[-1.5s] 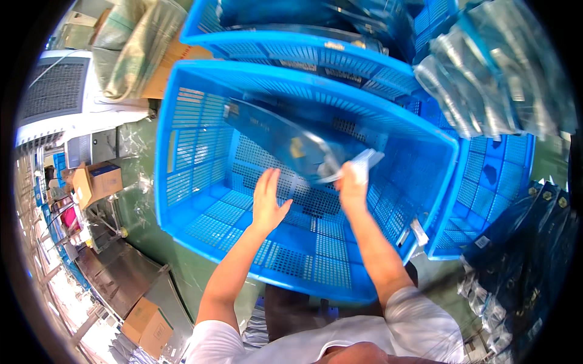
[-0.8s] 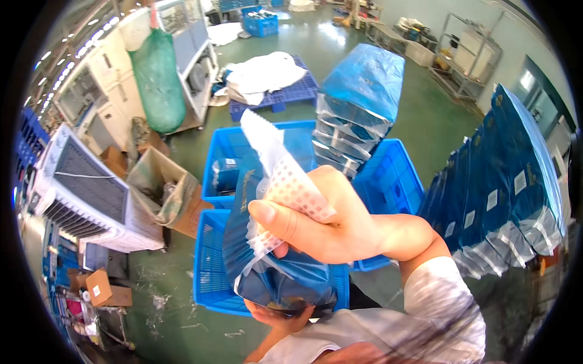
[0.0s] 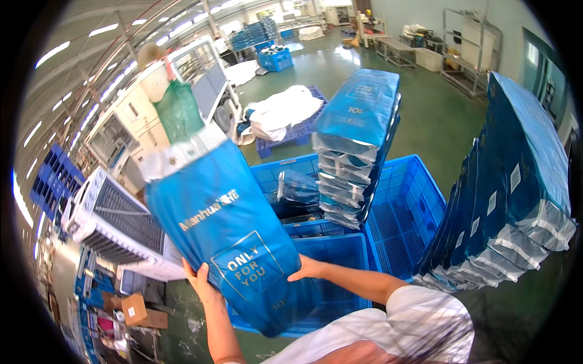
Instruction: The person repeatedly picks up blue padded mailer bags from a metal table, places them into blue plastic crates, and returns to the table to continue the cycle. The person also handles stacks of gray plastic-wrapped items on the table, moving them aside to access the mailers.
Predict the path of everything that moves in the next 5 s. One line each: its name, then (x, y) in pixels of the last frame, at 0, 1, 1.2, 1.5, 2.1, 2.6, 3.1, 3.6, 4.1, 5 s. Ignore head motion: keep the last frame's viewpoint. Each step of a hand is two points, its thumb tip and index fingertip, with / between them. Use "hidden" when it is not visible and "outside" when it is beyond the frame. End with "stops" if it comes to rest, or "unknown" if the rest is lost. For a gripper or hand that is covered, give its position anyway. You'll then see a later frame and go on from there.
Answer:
blue Manhua tissue pack: (232, 237) (367, 91) (357, 90) (358, 110) (358, 110) hidden hidden hidden hidden hidden
left hand: (206, 264)/(189, 249) (323, 92)/(325, 87) (303, 80)/(306, 83) (309, 194)/(305, 182) outside outside outside outside outside unknown
right hand: (293, 278)/(284, 242) (389, 91)/(393, 95) (378, 88)/(388, 90) (390, 184)/(396, 178) (331, 342)/(331, 334) (277, 341)/(280, 337) (152, 342)/(155, 339) outside unknown

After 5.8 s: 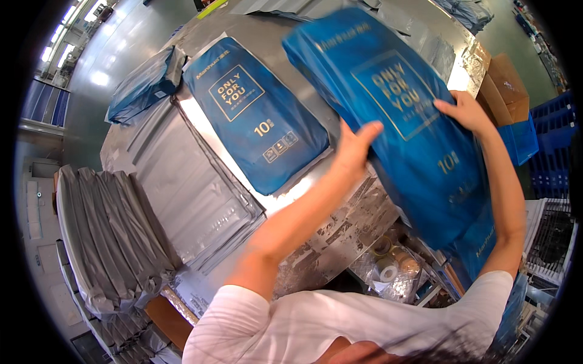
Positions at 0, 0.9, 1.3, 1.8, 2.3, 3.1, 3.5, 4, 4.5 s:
blue Manhua tissue pack: (396, 123) (242, 99) stops
blue Manhua tissue pack: (483, 250) (483, 250) (436, 178) (441, 199) (458, 269) (190, 258) (241, 273) (247, 270) (247, 270)
gray plastic mailer bag: (193, 187) (193, 187) (193, 187) (193, 187) (193, 187) (193, 187) (193, 187) (171, 180) (176, 170)
left hand: (377, 124)/(362, 112) (221, 180)/(229, 184) (372, 227)/(367, 215) (368, 167)/(381, 161) (322, 122)/(377, 113) (154, 266)/(165, 244) (236, 300)/(227, 283) (183, 249)/(180, 244) (174, 233)/(175, 231)
right hand: (436, 103)/(437, 106) (399, 77)/(400, 75) (480, 145)/(476, 162) (451, 126)/(441, 129) (502, 33)/(455, 11) (219, 236)/(222, 195) (276, 292)/(276, 261) (234, 197)/(229, 191) (221, 183)/(225, 182)

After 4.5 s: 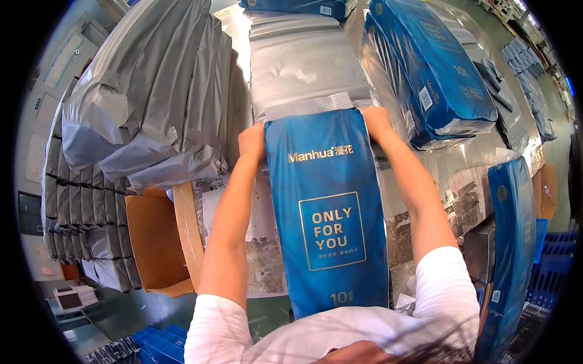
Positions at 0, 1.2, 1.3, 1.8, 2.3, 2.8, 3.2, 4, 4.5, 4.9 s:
gray plastic mailer bag: (310, 73) (335, 176) (332, 154) (340, 161) (337, 168) (341, 170) (340, 191) (326, 207) hidden (77, 65)
left hand: (262, 128)/(264, 127) (284, 260)/(281, 261) (280, 232)/(274, 235) (293, 267)/(294, 268) (293, 267)/(294, 274) (288, 259)/(302, 256) (261, 252)/(265, 260) (266, 270)/(252, 224) unknown
right hand: (361, 112)/(362, 114) (389, 246)/(386, 239) (387, 220)/(385, 214) (355, 263)/(360, 260) (370, 262)/(367, 263) (406, 243)/(396, 238) (406, 238)/(405, 248) (390, 248)/(378, 221) unknown

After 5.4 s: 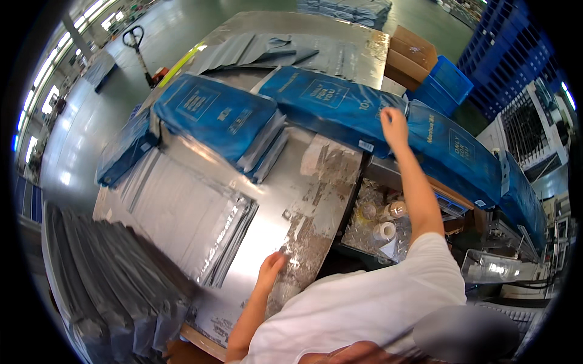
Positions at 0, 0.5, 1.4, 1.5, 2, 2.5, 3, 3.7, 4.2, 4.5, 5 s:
blue Manhua tissue pack: (332, 107) (333, 103) (248, 53) (248, 51) (227, 90) (212, 100) (192, 251) (239, 269) stops
blue Manhua tissue pack: (454, 153) (454, 153) (454, 153) (454, 153) (454, 153) (454, 153) (454, 153) (454, 153) (339, 112) (340, 106) (289, 49)
left hand: (282, 260)/(281, 253) (340, 125)/(330, 134) (150, 96)/(162, 84) (143, 105)/(152, 94) (159, 85)/(175, 79) (147, 98)/(170, 89) (224, 309)/(202, 296) (262, 275)/(248, 256) (349, 130)/(329, 144) (328, 113)/(330, 114) (214, 64)/(239, 56)
right hand: (380, 115)/(381, 114) (379, 92)/(388, 102) (352, 16)/(337, 22) (344, 26)/(330, 34) (291, 99)/(278, 120) (267, 85)/(249, 88) (248, 259)/(229, 232) (329, 147)/(328, 136) (380, 95)/(390, 101) (376, 89)/(383, 90) outside

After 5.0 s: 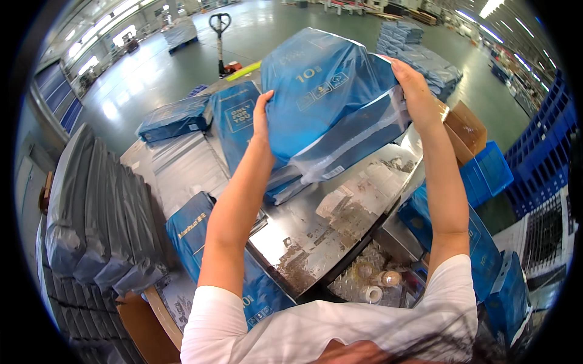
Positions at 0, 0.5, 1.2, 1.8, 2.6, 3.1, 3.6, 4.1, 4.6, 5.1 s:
blue Manhua tissue pack: (223, 259) (223, 259) (223, 259) (223, 259) (223, 259) (223, 259) (238, 277) (230, 272) (230, 272) hidden
blue Manhua tissue pack: (328, 105) (254, 136) (213, 173) stops
blue Manhua tissue pack: (460, 237) (460, 237) (405, 190) (398, 159) (241, 113) (234, 135) stops
gray plastic mailer bag: (194, 185) (194, 185) (194, 185) (194, 185) (194, 185) (194, 185) (194, 185) (190, 193) (191, 195) (230, 251)
left hand: (272, 91)/(296, 92) (222, 140)/(232, 140) (362, 220)/(354, 219) (337, 151)/(360, 147) (199, 116)/(219, 111) (169, 260)/(168, 253) (220, 316)/(225, 306) (186, 240)/(186, 238) (188, 253)/(187, 252) (256, 341)/(256, 342)
right hand: (395, 64)/(379, 61) (311, 146)/(303, 138) (448, 188)/(454, 200) (422, 115)/(411, 118) (323, 110)/(308, 107) (293, 232)/(287, 232) (288, 281)/(286, 278) (237, 206)/(236, 203) (246, 213)/(246, 209) (322, 301)/(320, 298)

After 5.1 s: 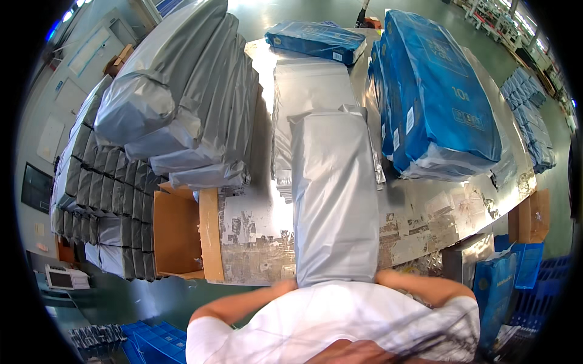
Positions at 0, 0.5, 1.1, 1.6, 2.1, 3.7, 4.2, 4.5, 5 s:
blue Manhua tissue pack: (493, 296) (493, 296) (493, 296) (493, 296) (493, 296) (493, 296) (488, 317) (486, 314) (480, 214)
gray plastic mailer bag: (335, 196) (340, 171) (345, 172) (337, 174) (330, 195) (151, 56) hidden hidden hidden
left hand: (296, 292)/(294, 292) (297, 256)/(295, 263) (291, 260)/(294, 259) (288, 244)/(291, 241) (287, 253)/(284, 254) (123, 147)/(124, 141) (366, 251)/(368, 250) (383, 227)/(383, 228) (441, 193)/(434, 201)
right hand: (378, 287)/(376, 283) (378, 278)/(383, 276) (395, 315)/(395, 312) (387, 242)/(386, 239) (367, 254)/(370, 255) (266, 215)/(265, 205) (486, 263)/(501, 259) (483, 239)/(483, 238) (520, 245)/(518, 245)

